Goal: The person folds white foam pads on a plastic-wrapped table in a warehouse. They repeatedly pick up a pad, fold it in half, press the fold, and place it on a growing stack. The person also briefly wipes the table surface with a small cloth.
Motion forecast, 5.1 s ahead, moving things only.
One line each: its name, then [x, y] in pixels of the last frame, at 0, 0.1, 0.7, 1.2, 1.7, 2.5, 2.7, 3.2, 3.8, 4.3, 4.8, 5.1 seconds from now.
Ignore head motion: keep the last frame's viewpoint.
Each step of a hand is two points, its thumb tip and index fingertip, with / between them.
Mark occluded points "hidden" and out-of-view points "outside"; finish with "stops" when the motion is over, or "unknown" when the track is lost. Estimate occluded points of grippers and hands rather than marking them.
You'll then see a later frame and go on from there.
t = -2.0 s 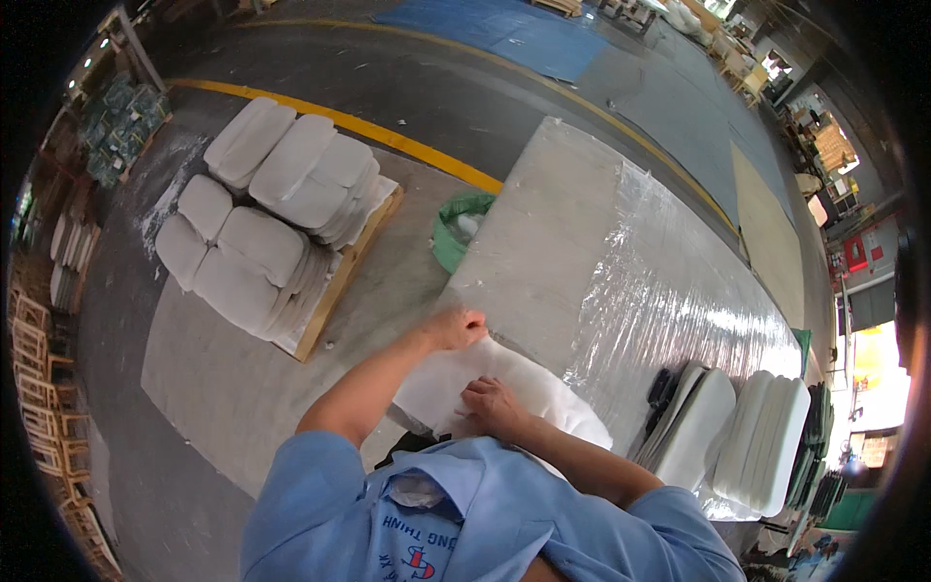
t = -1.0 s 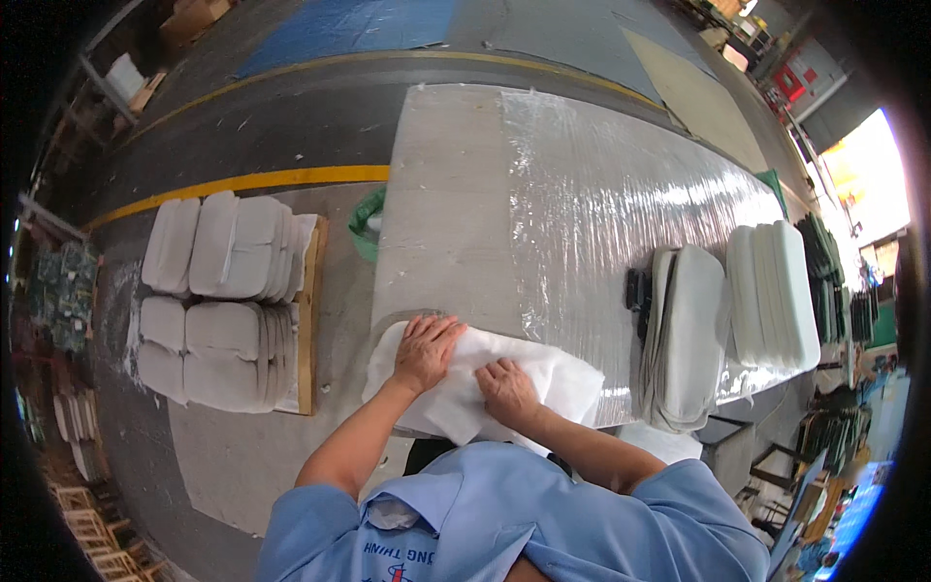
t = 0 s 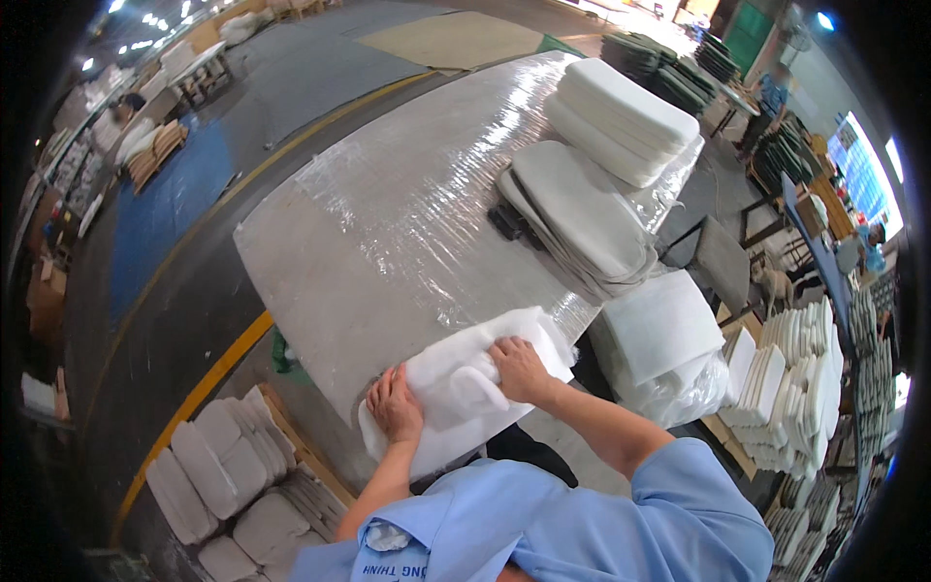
white batting-covered foam pad: [465, 381] [462, 386] [461, 387] [462, 384] [464, 386] [441, 401] [453, 400] [458, 403] [459, 403] [441, 411] [452, 394] [454, 399]
crumpled wad of white batting: [476, 387] [479, 392] [478, 404] [468, 432] [466, 456] [462, 446] [408, 423] [406, 431] [411, 436] [485, 429] [471, 414] [496, 323]
left hand: [404, 384]/[402, 366] [402, 385]/[399, 366] [400, 383]/[398, 366] [400, 384]/[397, 366] [402, 386]/[399, 365] [351, 446]/[326, 429] [412, 456]/[371, 441] [420, 467]/[382, 456] [416, 461]/[387, 455] [369, 465]/[350, 463] [392, 437]/[377, 431] [358, 436]/[337, 436]
right hand: [490, 378]/[487, 352] [495, 386]/[491, 364] [502, 396]/[501, 373] [493, 419]/[480, 390] [483, 443]/[466, 431] [461, 421]/[445, 422] [410, 431]/[380, 433] [410, 444]/[405, 445] [412, 450]/[401, 454] [469, 407]/[456, 407] [474, 396]/[458, 388] [501, 311]/[486, 307]

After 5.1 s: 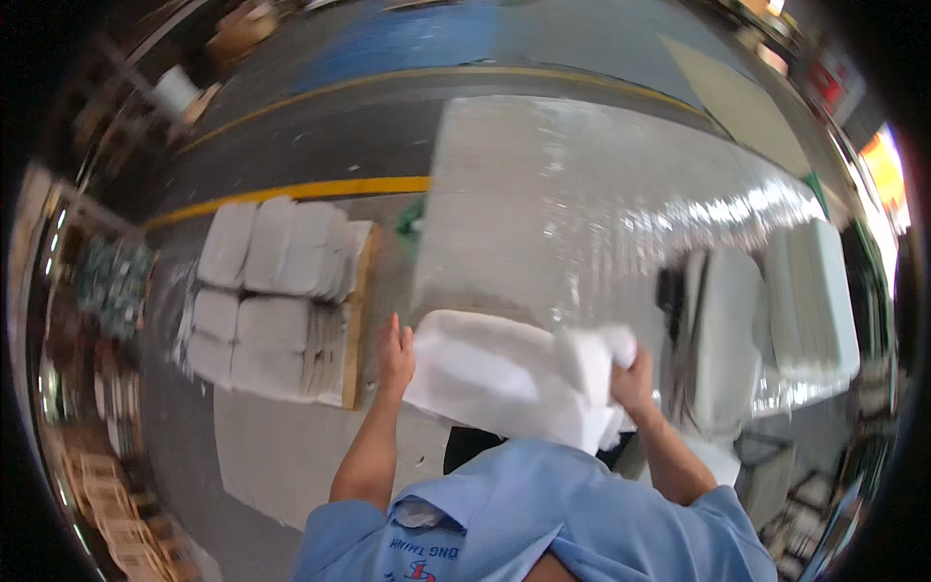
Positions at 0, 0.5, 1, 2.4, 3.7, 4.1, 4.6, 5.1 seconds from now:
white batting-covered foam pad: [506, 378] [550, 396] [572, 398] [505, 296] [488, 336] [499, 334] stops
crumpled wad of white batting: [594, 361] [596, 321] [524, 313] [462, 385] [352, 397] [406, 388] [397, 401] [458, 400]
left hand: [413, 332]/[399, 315] [564, 341]/[588, 328] [534, 313]/[532, 295] [463, 370]/[481, 357] [348, 396]/[360, 377] [396, 389]/[411, 373] [382, 398]/[393, 387] [455, 419]/[448, 387]
right hand: [606, 356]/[599, 342] [615, 330]/[614, 313] [613, 410]/[633, 401] [472, 194]/[490, 188] [492, 391]/[497, 357] [491, 348]/[494, 317] [454, 333]/[456, 310] [459, 353]/[460, 338]

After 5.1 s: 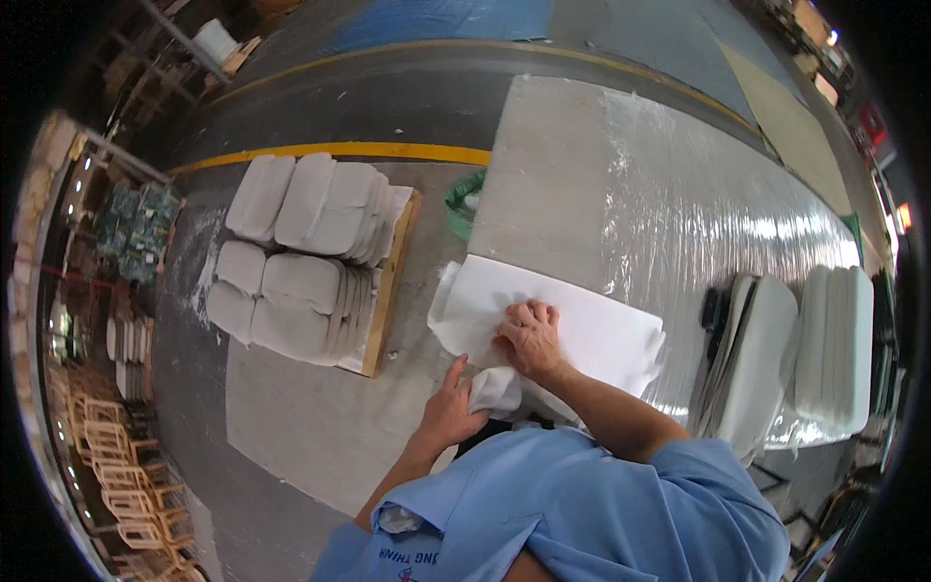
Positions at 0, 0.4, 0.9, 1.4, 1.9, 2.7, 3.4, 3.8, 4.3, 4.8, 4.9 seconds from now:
white batting-covered foam pad: [544, 329] [545, 325] [542, 328] [538, 330] [541, 331] [549, 331] [554, 337] [563, 343] [574, 341] stops
crumpled wad of white batting: [495, 390] [510, 377] [494, 374] [433, 365] [437, 359] [458, 351] [456, 357] [464, 353] [452, 341] [440, 340] [440, 342]
left hand: [489, 410]/[486, 375] [511, 412]/[504, 378] [488, 404]/[483, 374] [425, 375]/[430, 361] [441, 359]/[444, 358] [466, 335]/[460, 334] [471, 330]/[462, 318] [487, 335]/[484, 281] [479, 329]/[487, 272] [473, 332]/[485, 266] [469, 332]/[479, 266]
right hand: [501, 341]/[505, 326] [494, 329]/[496, 315] [486, 320]/[483, 313] [470, 323]/[472, 313] [521, 278]/[515, 276] [489, 296]/[500, 312] [473, 282]/[488, 289] [480, 279]/[493, 290] [536, 264]/[532, 279] [660, 328]/[661, 344] [654, 326]/[652, 339]

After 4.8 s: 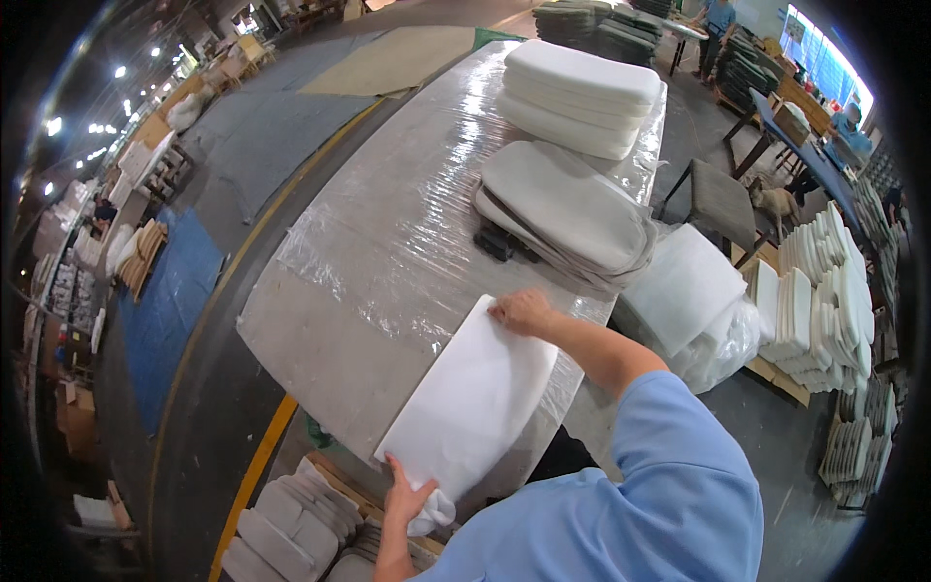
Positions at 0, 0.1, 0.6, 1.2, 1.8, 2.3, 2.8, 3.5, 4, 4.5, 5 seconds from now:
right hand: [489, 309]/[506, 309] [486, 315]/[500, 316] [476, 343]/[476, 341] [467, 395]/[474, 391] [509, 336]/[519, 340] [464, 428]/[473, 425] [520, 330]/[532, 328] [474, 437]/[478, 436] [535, 305]/[545, 314] [484, 333]/[493, 340] [462, 360]/[475, 361]

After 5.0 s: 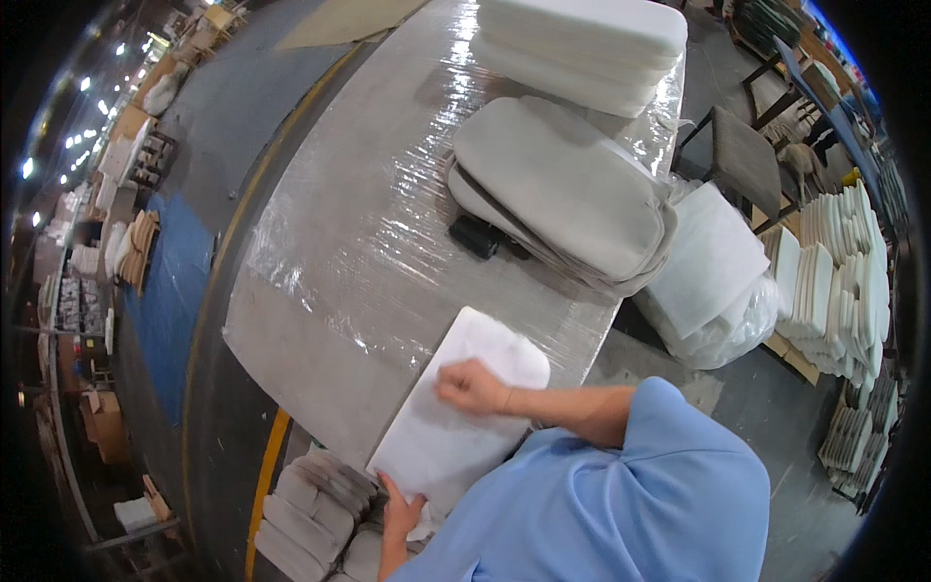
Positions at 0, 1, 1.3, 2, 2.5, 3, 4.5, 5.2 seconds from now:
crumpled wad of white batting: [425, 521] [424, 518] [428, 519] [427, 517] [429, 517] [427, 518] [511, 520] [449, 514]
left hand: [424, 496]/[373, 466] [423, 494]/[373, 463] [424, 495]/[373, 465] [425, 493]/[374, 464] [425, 494]/[375, 466] [423, 494]/[373, 465] [502, 492]/[457, 475] [422, 511]/[401, 502]
right hand: [440, 387]/[454, 386] [461, 418]/[458, 408] [497, 359]/[512, 357] [478, 380]/[486, 377] [509, 347]/[509, 337] [453, 396]/[451, 379] [407, 432]/[398, 423] [451, 437]/[436, 432]

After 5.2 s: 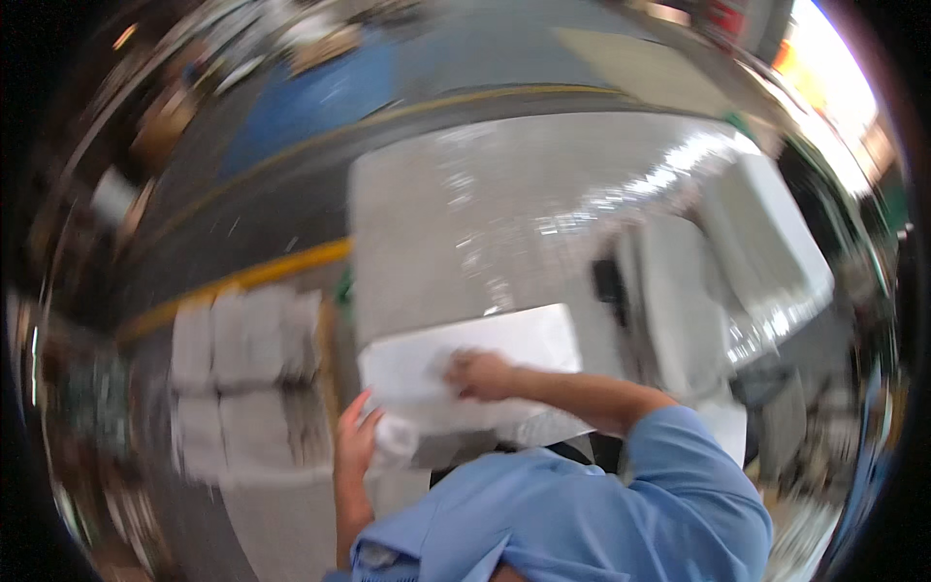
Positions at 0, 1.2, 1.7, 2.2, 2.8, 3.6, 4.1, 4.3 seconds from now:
white batting-covered foam pad: [471, 367] [476, 340] [476, 340] [476, 340] [476, 340] hidden hidden hidden
crumpled wad of white batting: [393, 438] [496, 432] [635, 455] [682, 455] [708, 401] [768, 369] [817, 342] [819, 341]
left hand: [378, 415]/[365, 395] [498, 388]/[526, 404] [641, 426]/[642, 427] [713, 431]/[687, 401] [714, 406]/[711, 384] [769, 380]/[766, 355] [813, 279]/[804, 261] [793, 256]/[786, 238]
right hand: [452, 387]/[444, 374] [488, 453]/[515, 423] [628, 486]/[671, 441] [683, 466]/[709, 438] [695, 414]/[721, 391] [763, 377]/[774, 363] [813, 342]/[820, 341] [816, 340]/[823, 341]

